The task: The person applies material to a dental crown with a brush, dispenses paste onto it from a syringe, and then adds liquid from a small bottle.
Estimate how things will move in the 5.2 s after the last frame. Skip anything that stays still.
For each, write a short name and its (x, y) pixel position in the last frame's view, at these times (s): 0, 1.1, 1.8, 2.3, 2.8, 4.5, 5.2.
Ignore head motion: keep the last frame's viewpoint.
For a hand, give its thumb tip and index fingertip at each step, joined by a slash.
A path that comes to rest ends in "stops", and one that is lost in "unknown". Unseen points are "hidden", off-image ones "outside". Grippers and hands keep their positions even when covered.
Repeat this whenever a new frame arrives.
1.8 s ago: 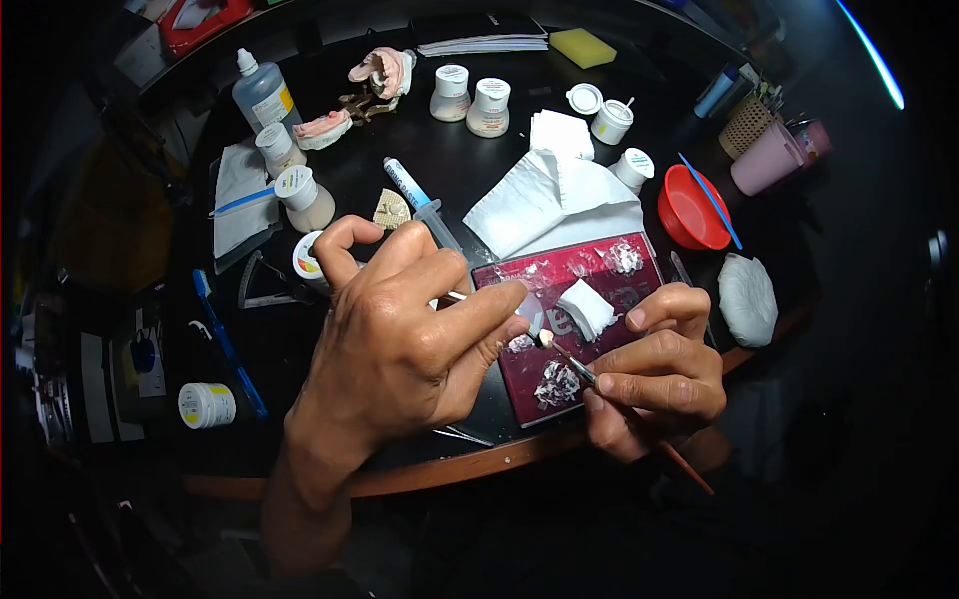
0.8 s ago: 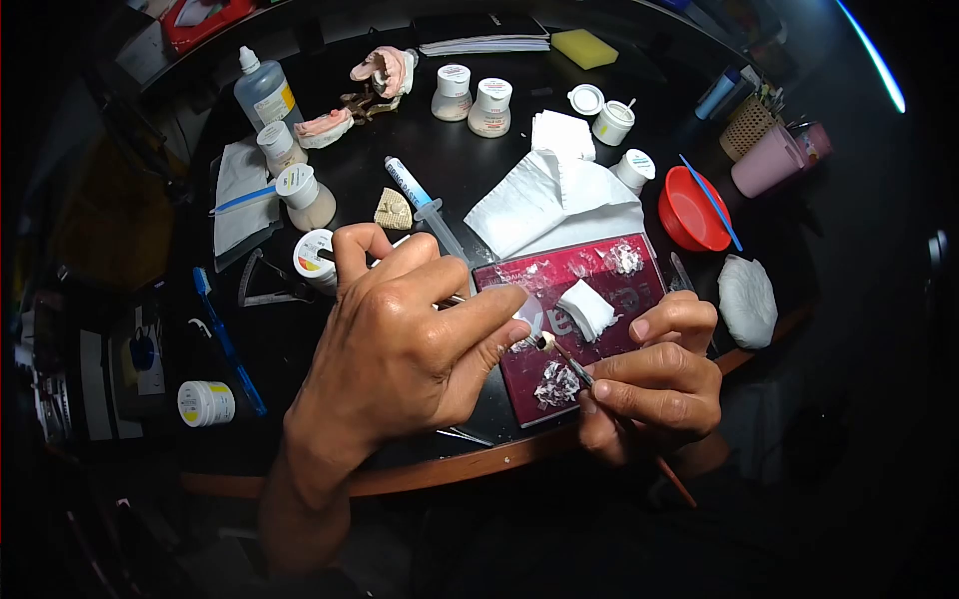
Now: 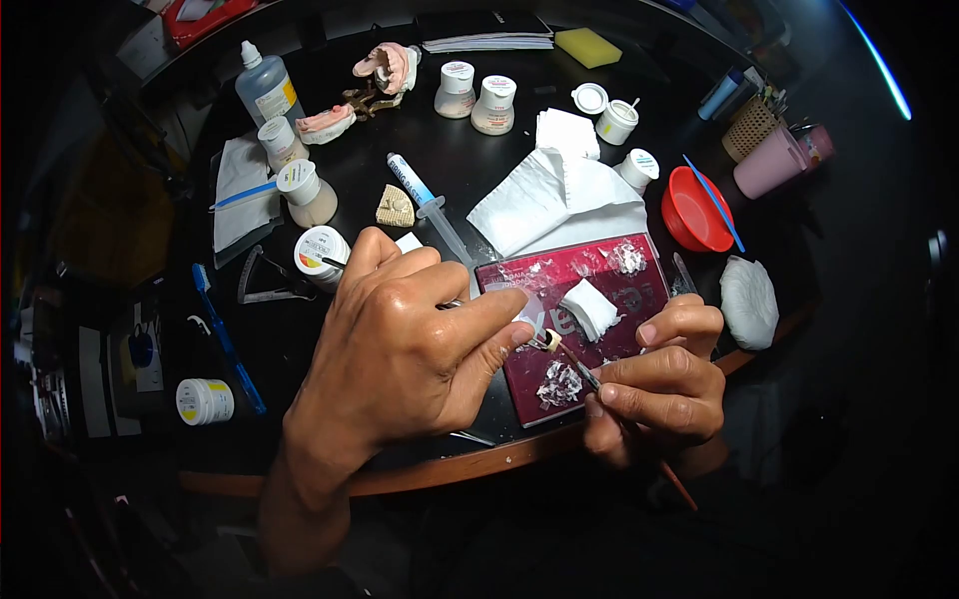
thin brush with wooden handle: (626, 427) (628, 419) (652, 415) (675, 398) (648, 403) (651, 407) (765, 239)
ivory dental crown: (551, 340) (554, 330) (539, 339) (556, 314) (552, 342) hidden (544, 298)
metal locking tweezers: (454, 305) (538, 337) (511, 343) (527, 325) (526, 343) hidden (514, 302)
left hand: (505, 333)/(513, 302) (504, 333)/(509, 308) (503, 314)/(447, 338) (489, 337)/(483, 329) (487, 350)/(490, 340) unknown
right hand: (589, 401)/(598, 398) (588, 394)/(599, 393) (611, 390)/(622, 387) (631, 371)/(649, 360) (604, 378)/(610, 376) (605, 382)/(606, 377) (733, 226)/(735, 227)

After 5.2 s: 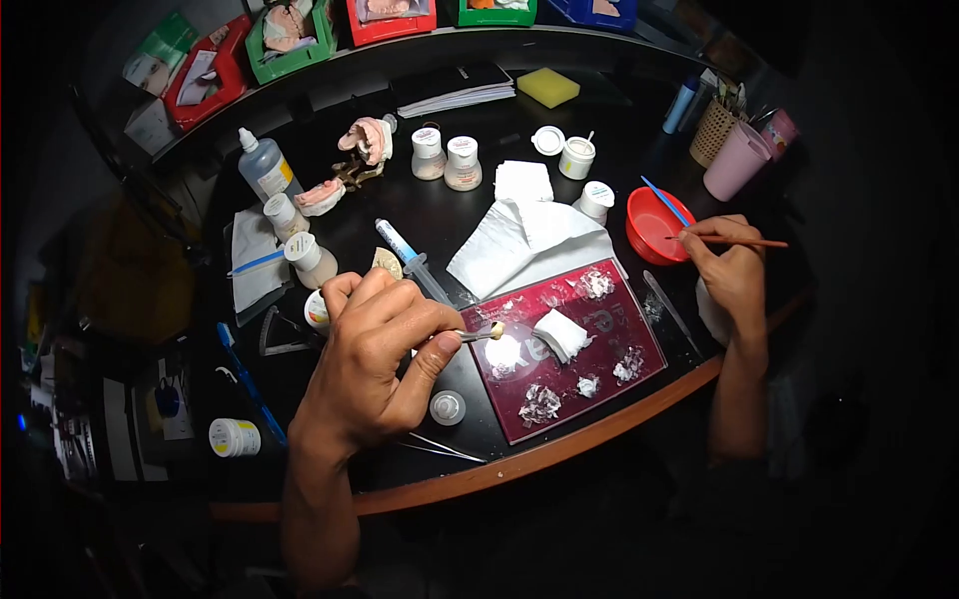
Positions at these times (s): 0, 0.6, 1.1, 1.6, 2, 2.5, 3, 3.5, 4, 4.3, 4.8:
thin brush with wooden handle: (725, 240) (784, 338) (788, 351) (716, 394) (709, 404) (708, 406) (707, 406) (705, 404) (631, 430) (620, 432) (619, 445)
ivory dental crown: (496, 329) (442, 312) (430, 338) (404, 324) (420, 309) (428, 318) (435, 326) (468, 353) (471, 370) (475, 378) (476, 384)
metal locking tweezers: (472, 335) hidden hidden hidden hidden hidden hidden (457, 333) (461, 352) (465, 361) (468, 366)
left hand: (458, 340)/(452, 337) (419, 333)/(444, 332) (416, 351)/(434, 347) (425, 325)/(426, 317) (425, 307)/(428, 308) (434, 309)/(432, 309) (440, 317)/(439, 311) (460, 333)/(479, 305) (464, 361)/(489, 324) (467, 373)/(494, 343) (471, 375)/(499, 346)
right hand: (691, 235)/(694, 234) (761, 318)/(762, 325) (767, 327)/(769, 328) (682, 371)/(685, 363) (664, 392)/(665, 386) (663, 392)/(664, 387) (662, 393)/(662, 388) (663, 397)/(664, 384) (553, 419)/(564, 397) (544, 421)/(553, 410) (538, 427)/(547, 422)

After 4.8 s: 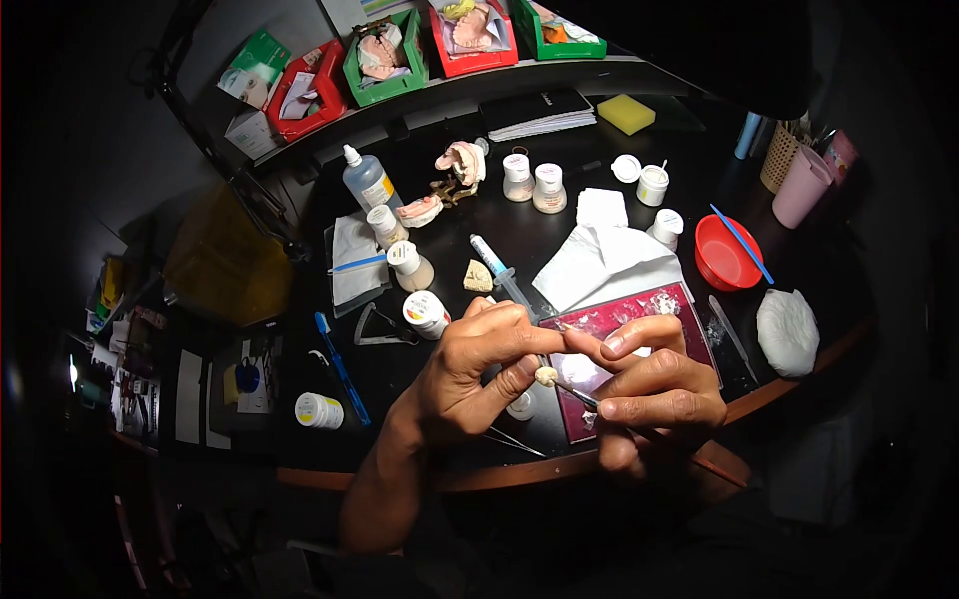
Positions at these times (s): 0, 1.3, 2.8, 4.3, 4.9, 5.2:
thin brush with wooden handle: (653, 436) (650, 435) (652, 437) (648, 437) (741, 388) (753, 425)
ivory dental crown: (545, 376) (544, 378) (544, 379) (543, 379) (523, 345) (517, 339)
metal locking tweezers: (541, 361) (540, 363) (540, 362) (539, 362) (518, 332) (518, 327)
left hand: (543, 368)/(568, 347) (548, 379)/(565, 345) (544, 372)/(564, 347) (547, 380)/(563, 345) (528, 337)/(548, 315) (526, 330)/(542, 307)
right hand: (591, 415)/(596, 406) (584, 427)/(596, 409) (590, 420)/(597, 410) (582, 428)/(592, 412) (707, 373)/(716, 364) (714, 401)/(716, 401)

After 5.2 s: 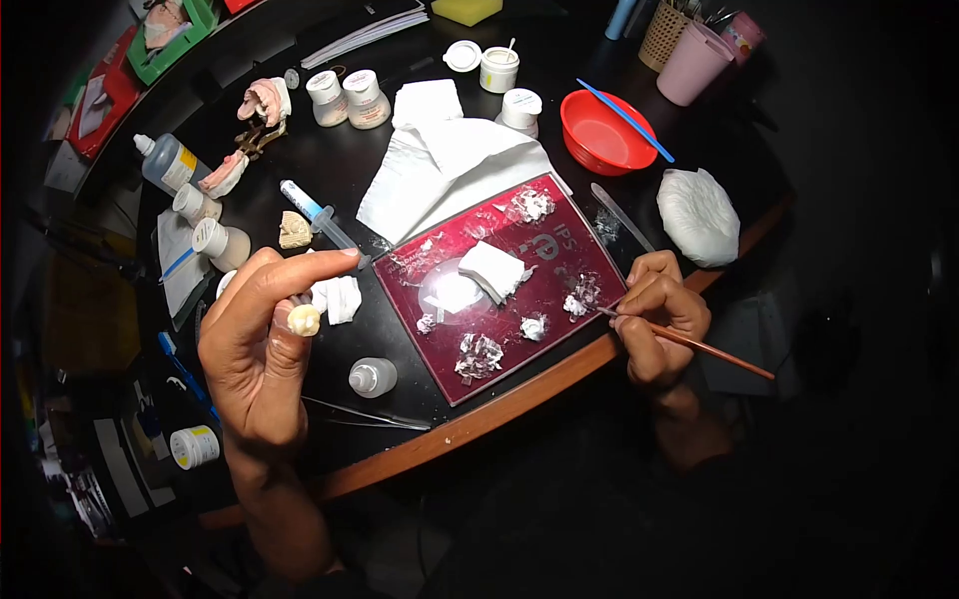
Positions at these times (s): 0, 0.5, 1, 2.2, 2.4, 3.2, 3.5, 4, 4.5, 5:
thin brush with wooden handle: (685, 340) (665, 360) (647, 367) (677, 354) (678, 354) (527, 469) (495, 480) stops
ivory dental crown: (304, 319) (300, 326) (301, 331) (305, 332) (308, 331) (303, 355) (324, 346) stops
left hand: (303, 306)/(335, 256) (304, 312)/(333, 256) (305, 322)/(335, 258) (312, 319)/(340, 259) (312, 319)/(340, 260) (294, 355)/(359, 302) (314, 359)/(357, 305) stops
right hand: (626, 317)/(629, 316) (605, 342)/(611, 338) (585, 348)/(588, 343) (619, 328)/(625, 327) (621, 328)/(625, 327) (422, 432)/(402, 438) (388, 453)/(375, 445) (382, 452)/(379, 434) (381, 460)/(385, 435) (378, 480)/(381, 438)

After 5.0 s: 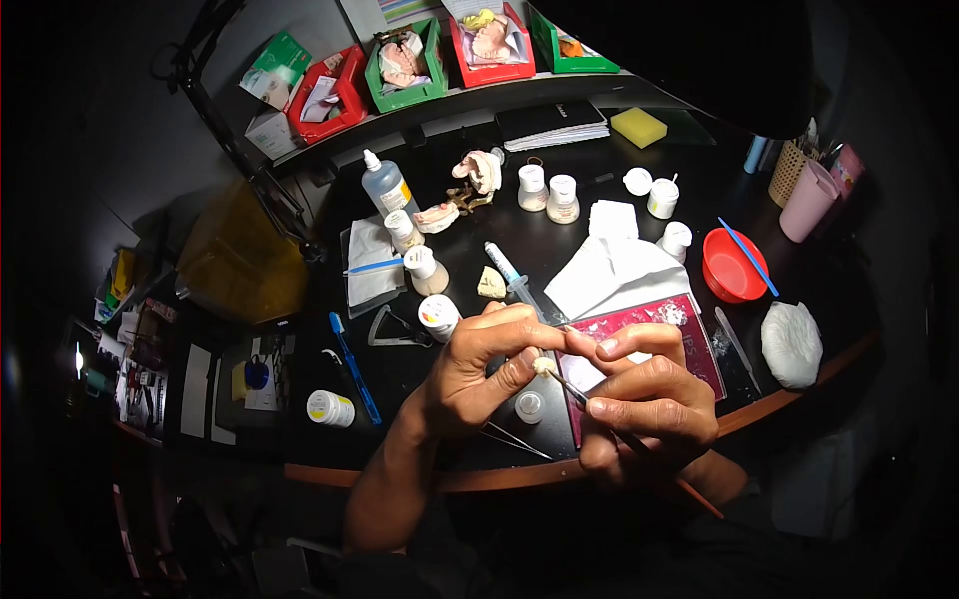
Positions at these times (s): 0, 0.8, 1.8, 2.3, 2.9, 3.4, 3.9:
thin brush with wooden handle: (635, 445) (635, 442) (637, 442) (637, 442) (646, 441) (649, 439) (654, 431)
ivory dental crown: (544, 365) (543, 366) (543, 367) (544, 368) (555, 382) stops
right hand: (560, 442)/(587, 407) (560, 439)/(586, 405) (567, 430)/(590, 405) (567, 429)/(588, 407) (595, 425)/(600, 413) (597, 422)/(600, 410) (603, 421)/(606, 413)

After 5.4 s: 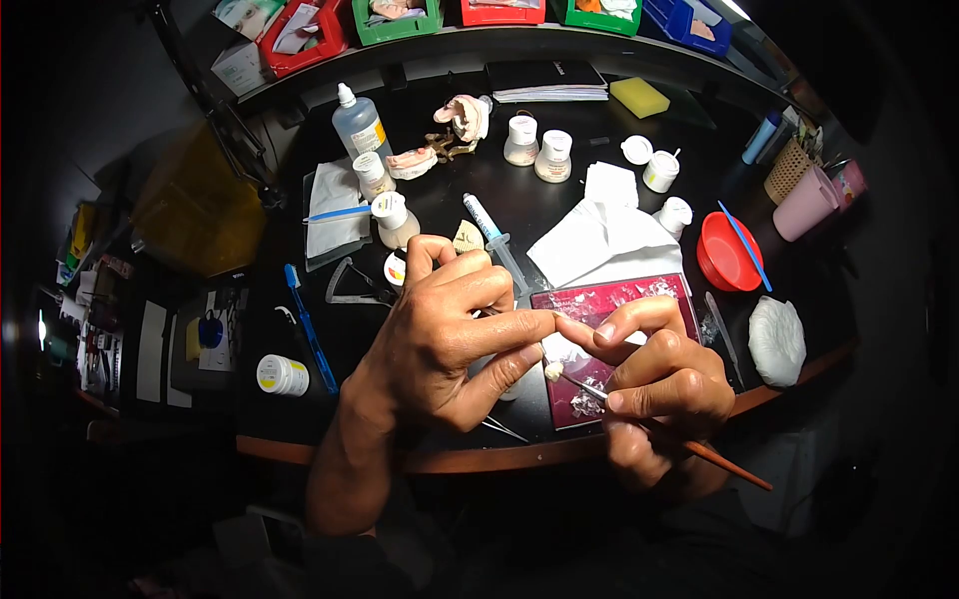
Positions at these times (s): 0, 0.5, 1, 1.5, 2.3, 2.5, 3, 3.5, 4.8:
thin brush with wooden handle: (667, 431) (666, 432) (675, 427) (664, 439) (746, 420) (742, 429) (737, 429) (738, 427) (661, 432)
ivory dental crown: (553, 368) (552, 368) (549, 368) (538, 361) (540, 335) (538, 337) (538, 339) (548, 345) (568, 374)
metal locking tweezers: (544, 353) (543, 353) (545, 347) (534, 342) (530, 318) (530, 319) (530, 321) (538, 328) (559, 360)
left hand: (533, 354)/(552, 330) (532, 353)/(549, 331) (538, 357)/(557, 333) (537, 352)/(554, 330) (525, 321)/(536, 280) (533, 320)/(537, 280) (534, 323)/(537, 282) (534, 330)/(545, 292) (547, 359)/(565, 337)
right hand: (600, 415)/(611, 408) (601, 414)/(612, 407) (609, 411)/(628, 401) (596, 411)/(614, 405) (707, 395)/(711, 389) (703, 407)/(705, 404) (699, 406)/(699, 403) (700, 406)/(704, 401) (602, 412)/(610, 404)

